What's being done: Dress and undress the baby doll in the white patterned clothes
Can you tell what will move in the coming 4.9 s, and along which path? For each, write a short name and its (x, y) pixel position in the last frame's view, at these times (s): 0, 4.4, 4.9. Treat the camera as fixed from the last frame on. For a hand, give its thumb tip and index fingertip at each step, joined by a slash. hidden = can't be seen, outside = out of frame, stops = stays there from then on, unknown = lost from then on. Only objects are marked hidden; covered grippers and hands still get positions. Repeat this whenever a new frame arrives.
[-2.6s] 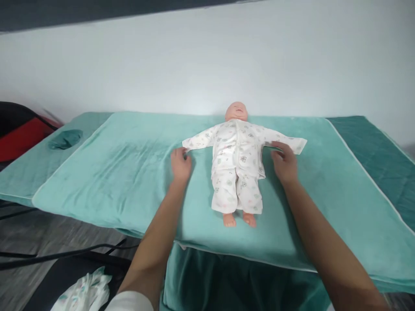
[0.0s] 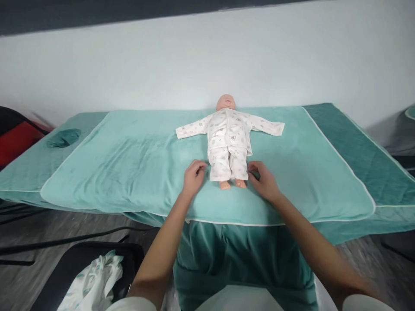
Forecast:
right hand: (249, 175)/(247, 166) (257, 171)/(258, 176) (273, 138)/(279, 127)

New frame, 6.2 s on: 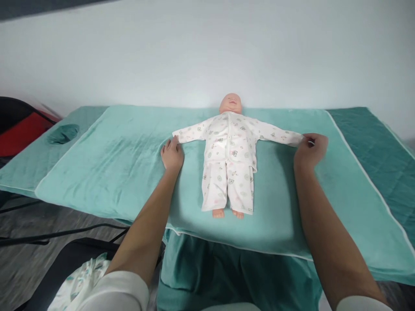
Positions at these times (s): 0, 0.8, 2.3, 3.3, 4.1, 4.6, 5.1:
right hand: (307, 141)/(303, 136) (299, 136)/(300, 127) (238, 206)/(234, 198) (224, 214)/(225, 216) (236, 217)/(234, 211) (217, 211)/(212, 216) (226, 213)/(219, 213)

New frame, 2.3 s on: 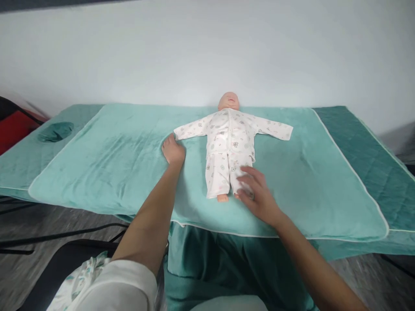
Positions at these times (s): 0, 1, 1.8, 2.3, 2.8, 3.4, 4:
right hand: (241, 190)/(238, 183) (229, 198)/(230, 199) (239, 199)/(238, 194) (222, 196)/(218, 200) (232, 194)/(226, 195) (255, 155)/(257, 151) (257, 148)/(256, 139)

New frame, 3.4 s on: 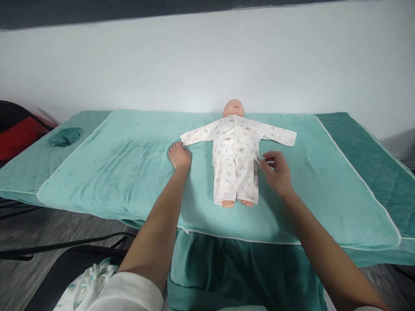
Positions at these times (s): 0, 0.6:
right hand: (261, 160)/(263, 156) (262, 153)/(260, 144)

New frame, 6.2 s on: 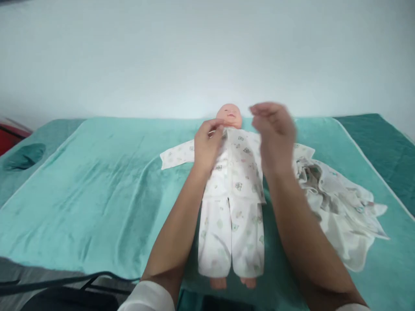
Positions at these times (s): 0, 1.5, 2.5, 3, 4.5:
left hand: (217, 127)/(219, 124) (222, 134)/(234, 128) (222, 138)/(229, 137) (228, 144)/(233, 140) (225, 142)/(229, 140)
right hand: (265, 120)/(259, 108) (234, 137)/(233, 131) (237, 140)/(234, 141) (238, 152)/(233, 144) (234, 152)/(227, 136)

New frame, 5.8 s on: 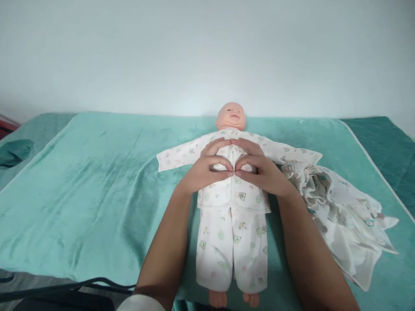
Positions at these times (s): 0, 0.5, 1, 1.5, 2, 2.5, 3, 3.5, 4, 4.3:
right hand: (235, 173)/(236, 175) (235, 172)/(235, 173) (235, 171)/(234, 173) (235, 173)/(234, 174) (234, 170)/(235, 171) (238, 170)/(235, 173) (240, 174)/(233, 171) (237, 172)/(236, 171) (241, 170)/(240, 178) (242, 167)/(238, 172)

